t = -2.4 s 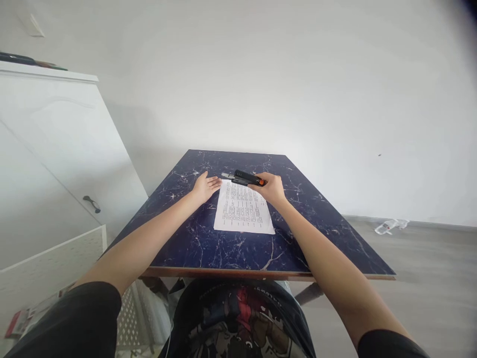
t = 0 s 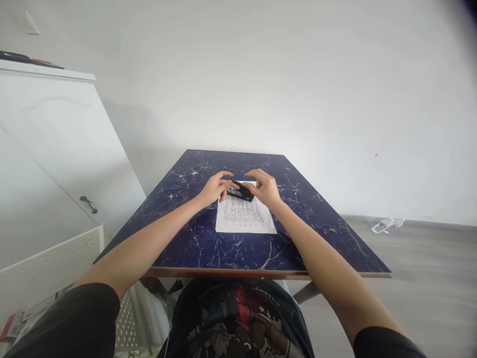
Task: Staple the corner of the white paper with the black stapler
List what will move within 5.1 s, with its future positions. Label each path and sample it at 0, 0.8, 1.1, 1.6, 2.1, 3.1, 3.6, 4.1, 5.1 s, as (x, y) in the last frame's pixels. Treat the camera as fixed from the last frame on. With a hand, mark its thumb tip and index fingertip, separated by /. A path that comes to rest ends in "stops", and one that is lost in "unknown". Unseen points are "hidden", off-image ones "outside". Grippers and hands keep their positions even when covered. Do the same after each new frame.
small strip of staples: (195, 172) (195, 172) (195, 172) hidden hidden (206, 175) (224, 183) (225, 185) hidden
left hand: (233, 182)/(233, 176) (240, 190)/(240, 183) (219, 170)/(221, 177) (197, 179)/(197, 173) (197, 180)/(198, 177) (205, 179)/(209, 177) (229, 186)/(227, 184) (228, 188)/(226, 187) (228, 189)/(227, 189)
right hand: (244, 183)/(245, 177) (236, 192)/(233, 187) (262, 174)/(263, 175) (291, 186)/(294, 186) (296, 182)/(297, 183) (280, 180)/(280, 181) (263, 176)/(263, 179) (244, 194)/(239, 185) (245, 193)/(240, 185)

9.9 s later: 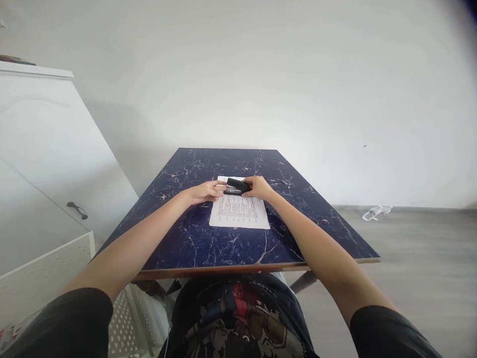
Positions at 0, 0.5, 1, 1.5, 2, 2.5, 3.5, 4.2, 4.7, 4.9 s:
black stapler: (237, 187) (243, 191) (300, 199) stops
white printed paper: (238, 202) (245, 207) (305, 215) stops
left hand: (224, 195)/(229, 185) (210, 187)/(213, 184) stops
right hand: (243, 196)/(241, 186) (251, 200)/(250, 194) (306, 207)/(302, 199) (272, 176)/(271, 176) (230, 190)/(226, 191) stops

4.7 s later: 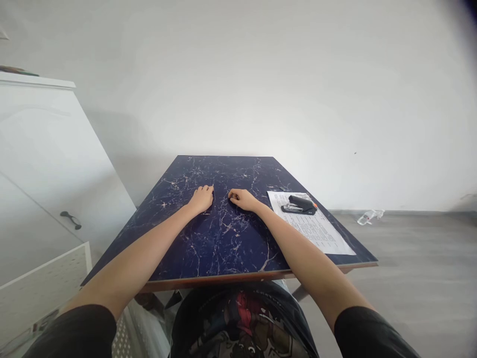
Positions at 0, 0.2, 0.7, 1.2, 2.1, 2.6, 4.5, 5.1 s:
black stapler: (300, 205) (300, 205) (300, 205) (294, 204) (186, 203) stops
white printed paper: (305, 221) (305, 221) (305, 221) (300, 221) (185, 222) (186, 223) (186, 223) (191, 223)
left hand: (211, 194)/(213, 190) (211, 194)/(213, 190) (212, 195)/(214, 190) (267, 246)/(274, 245) (283, 287)/(288, 285) (280, 286)/(282, 284) unknown
right hand: (232, 200)/(229, 199) (232, 200)/(229, 199) (262, 181)/(260, 181) (291, 209)/(288, 203) (183, 209)/(188, 203) (261, 180)/(260, 177) (185, 180)/(186, 180) (184, 213)/(186, 203)

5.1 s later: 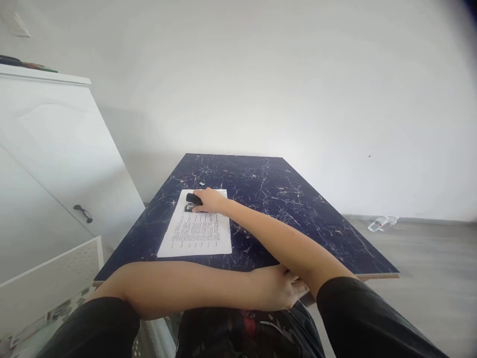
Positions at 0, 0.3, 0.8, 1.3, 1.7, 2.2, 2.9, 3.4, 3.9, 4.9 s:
black stapler: (196, 202) (230, 203) (245, 198) (280, 189) (278, 191) (277, 192) (275, 192) (271, 195) (267, 193) (262, 194)
white printed paper: (200, 222) (234, 222) (244, 219) (245, 221) (245, 221) (245, 223) (247, 224) stops
left hand: (296, 293)/(301, 288) (295, 298)/(298, 292) (302, 286)/(297, 276) (238, 195)/(235, 186) (242, 202)/(241, 193) (238, 199)/(242, 193) stops
right hand: (194, 211)/(196, 201) (226, 212)/(225, 203) (241, 203)/(243, 198) (276, 193)/(277, 190) (274, 195)/(273, 189) (271, 197)/(272, 194) (270, 198)/(270, 194) (263, 182)/(267, 192) (263, 181)/(265, 193) (259, 185)/(262, 195)

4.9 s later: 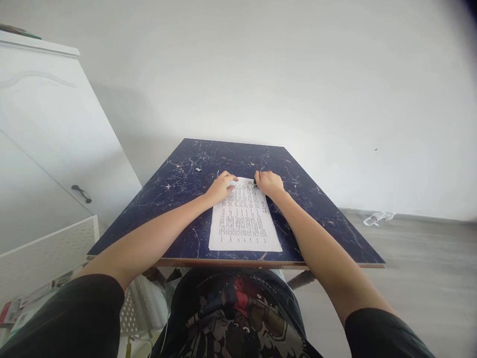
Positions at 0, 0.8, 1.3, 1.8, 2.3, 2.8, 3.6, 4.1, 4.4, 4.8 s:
black stapler: (259, 182) (260, 181) (258, 182) (255, 183) (265, 182) (275, 182) (277, 181) (277, 180) (262, 172) (248, 182)
white printed paper: (243, 213) (242, 213) (242, 213) (242, 214) (243, 213) (240, 216) (240, 215) (241, 202) (243, 199) (244, 199)
left hand: (233, 186)/(239, 182) (233, 186)/(239, 182) (233, 186)/(239, 182) (233, 186)/(239, 182) (233, 186)/(239, 183) (236, 186)/(240, 186) (246, 202)/(249, 197) (244, 200)/(244, 191) (244, 203)/(242, 187) (240, 196)/(235, 180)
right hand: (256, 172)/(258, 183) (259, 169)/(260, 182) (256, 172)/(259, 183) (252, 177)/(258, 187) (264, 170)/(267, 180) (275, 167)/(276, 178) (270, 182)/(275, 181) (277, 184)/(278, 180) (261, 176)/(262, 172) (248, 186)/(245, 179)

